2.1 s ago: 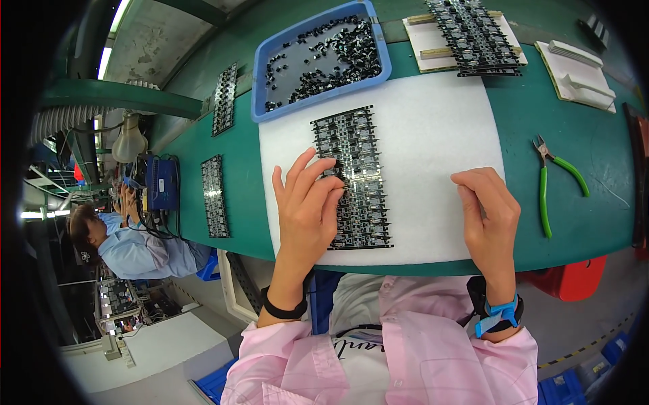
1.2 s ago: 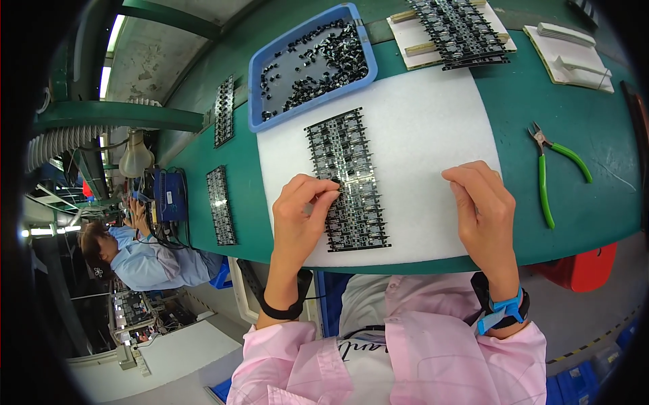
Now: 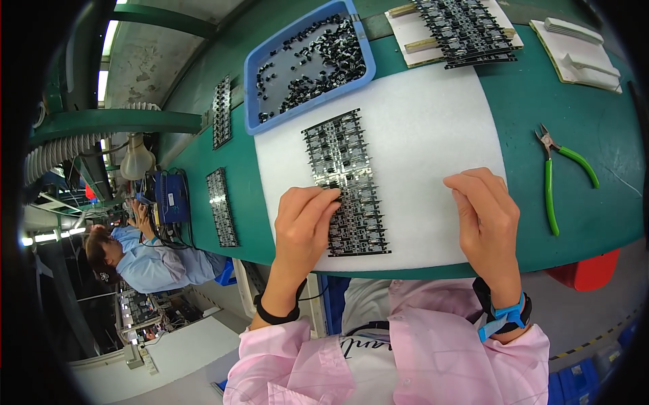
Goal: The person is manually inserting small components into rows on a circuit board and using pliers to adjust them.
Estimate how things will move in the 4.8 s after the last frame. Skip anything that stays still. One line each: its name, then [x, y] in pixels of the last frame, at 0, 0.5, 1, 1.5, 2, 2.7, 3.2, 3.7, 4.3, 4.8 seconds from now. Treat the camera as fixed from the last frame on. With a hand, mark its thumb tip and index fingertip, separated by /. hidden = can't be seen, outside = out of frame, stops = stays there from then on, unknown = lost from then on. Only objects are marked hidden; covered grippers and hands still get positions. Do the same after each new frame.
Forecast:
green-handled pliers: [558, 163] [558, 163] [558, 163] [558, 163] [558, 163] [384, 274] [375, 275] stops
small black capacitor: [339, 198] [332, 195] [329, 207] [334, 216] [320, 219] [339, 236] [341, 239] [342, 243] stops
left hand: [333, 202]/[335, 194] [326, 198]/[328, 191] [326, 210]/[325, 202] [331, 219]/[329, 213] [319, 221]/[316, 216] [333, 236]/[331, 231] unknown
right hand: [462, 190]/[456, 183] [462, 190]/[456, 183] [462, 186]/[456, 181] [461, 185]/[454, 181] [548, 177]/[564, 152] [382, 289]/[376, 272] [374, 289]/[368, 276] [373, 290]/[367, 278] [374, 290]/[366, 278] [376, 285]/[363, 281]

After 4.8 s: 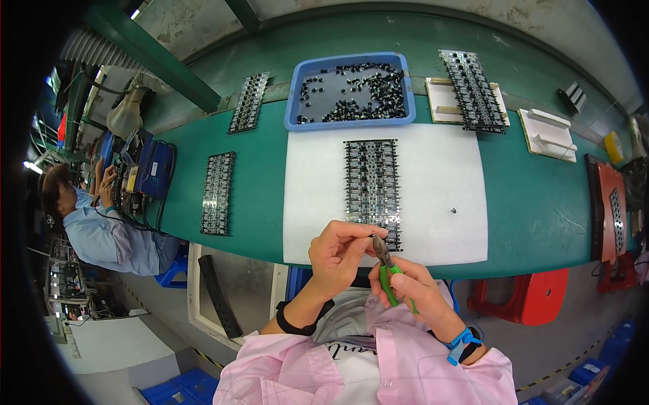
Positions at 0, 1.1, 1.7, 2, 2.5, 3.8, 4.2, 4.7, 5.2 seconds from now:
green-handled pliers: [389, 269] [426, 255] [519, 191] [524, 198] stops
small black capacitor: [371, 237] [361, 227] [362, 208] [363, 202] [363, 201] hidden hidden hidden hidden
small black capacitor: [453, 211] [453, 211] [453, 211] [456, 210] hidden [455, 216] [392, 198] [383, 196] [378, 197]
left hand: [364, 238]/[365, 232] [355, 226]/[355, 221] [355, 210]/[357, 205] [357, 204]/[359, 198] [359, 203]/[360, 199] [351, 208]/[358, 200] [351, 226]/[353, 214] [357, 229]/[355, 217] [357, 228]/[353, 217]
right hand: [393, 276]/[372, 277] [438, 257]/[410, 252] [517, 203]/[528, 188] [455, 214]/[459, 208] [458, 214]/[460, 214] [458, 219]/[457, 214] [407, 202]/[403, 197] [399, 198]/[394, 193] [399, 199]/[393, 192]

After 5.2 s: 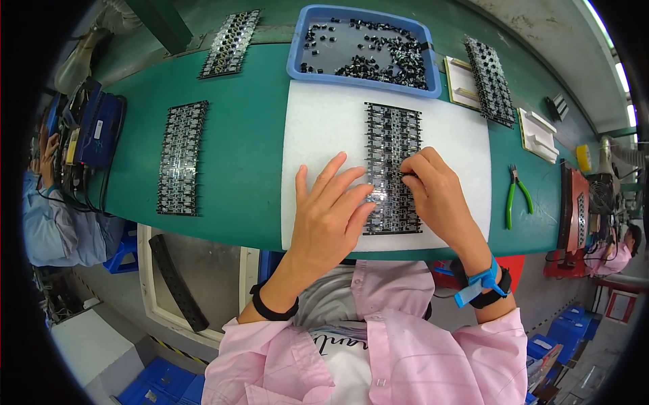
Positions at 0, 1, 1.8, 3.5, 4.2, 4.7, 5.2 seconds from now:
small black capacitor: hidden hidden [380, 183] [366, 186] [374, 188] stops
left hand: [369, 208]/[367, 195] [364, 64]/[362, 58] [375, 184]/[379, 182] [362, 192]/[369, 183] [368, 192]/[372, 186] [366, 190]/[371, 186] [369, 193]/[377, 183]
right hand: [414, 177]/[410, 170] [382, 61]/[377, 56] [474, 107]/[472, 107] [419, 218]/[422, 211] [421, 218]/[422, 212] [420, 219]/[421, 211] [425, 210]/[422, 204]

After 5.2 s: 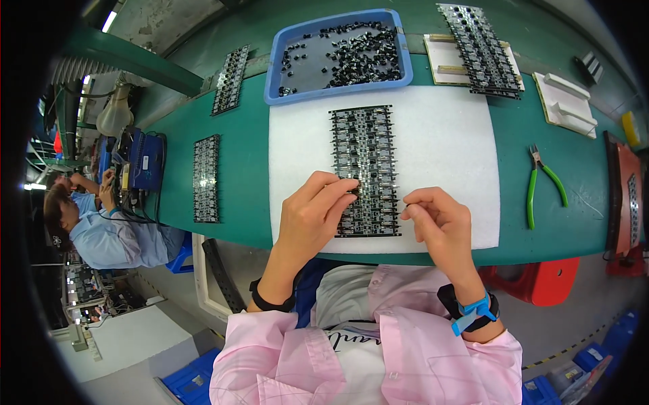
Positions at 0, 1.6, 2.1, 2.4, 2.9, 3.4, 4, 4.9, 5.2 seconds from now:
small black capacitor: [407, 204] [389, 187] [388, 185] [388, 185] hidden hidden hidden hidden hidden
right hand: [412, 209]/[408, 202] [398, 190]/[393, 184] [397, 187]/[391, 182] [397, 186]/[390, 181] [446, 181]/[443, 168] [447, 169]/[448, 159] [371, 65]/[371, 49] [354, 42]/[356, 42] [369, 41]/[364, 45]

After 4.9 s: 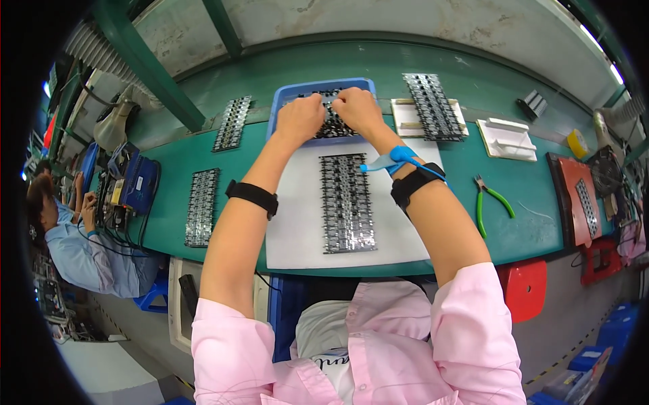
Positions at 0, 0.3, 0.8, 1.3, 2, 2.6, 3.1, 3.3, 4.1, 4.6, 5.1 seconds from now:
small black capacitor: hidden hidden [330, 184] [339, 214] [336, 229] stops
left hand: [321, 108]/[317, 110] [320, 107]/[322, 105] [323, 183]/[326, 180] [336, 217]/[340, 210] [330, 232]/[334, 227] stops
right hand: [340, 105]/[340, 105] [352, 105]/[348, 108] [403, 217]/[396, 221] [396, 232]/[392, 229] [393, 238]/[389, 234] [392, 239]/[389, 235] unknown

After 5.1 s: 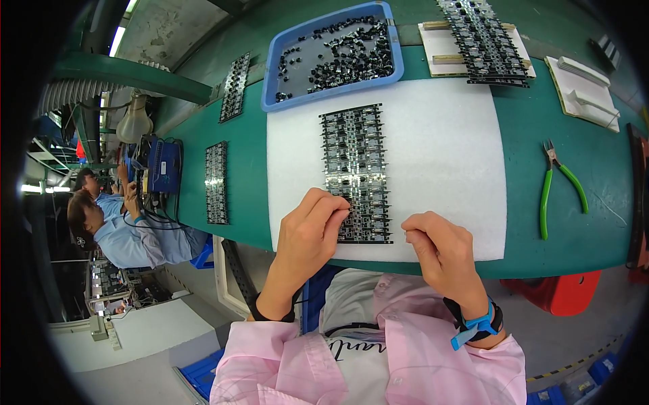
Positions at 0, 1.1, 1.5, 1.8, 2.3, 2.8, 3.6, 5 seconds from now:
small black capacitor: [349, 209] [339, 213] [362, 236] [369, 242] [367, 253] [370, 259] [350, 204] hidden
small black capacitor: hidden hidden hidden hidden hidden hidden [446, 210] [394, 204]
left hand: [340, 211]/[345, 204] [331, 213]/[334, 208] [355, 233]/[357, 228] [358, 240]/[364, 240] [352, 248]/[364, 252] [356, 253]/[366, 260] [341, 206]/[345, 201] [336, 215]/[332, 210]
right hand: [413, 229]/[408, 227] [415, 229]/[409, 224] [387, 242]/[386, 240] [375, 247]/[374, 254] [374, 253]/[372, 259] [375, 261]/[377, 268] [431, 209]/[418, 205] [394, 205]/[397, 204]

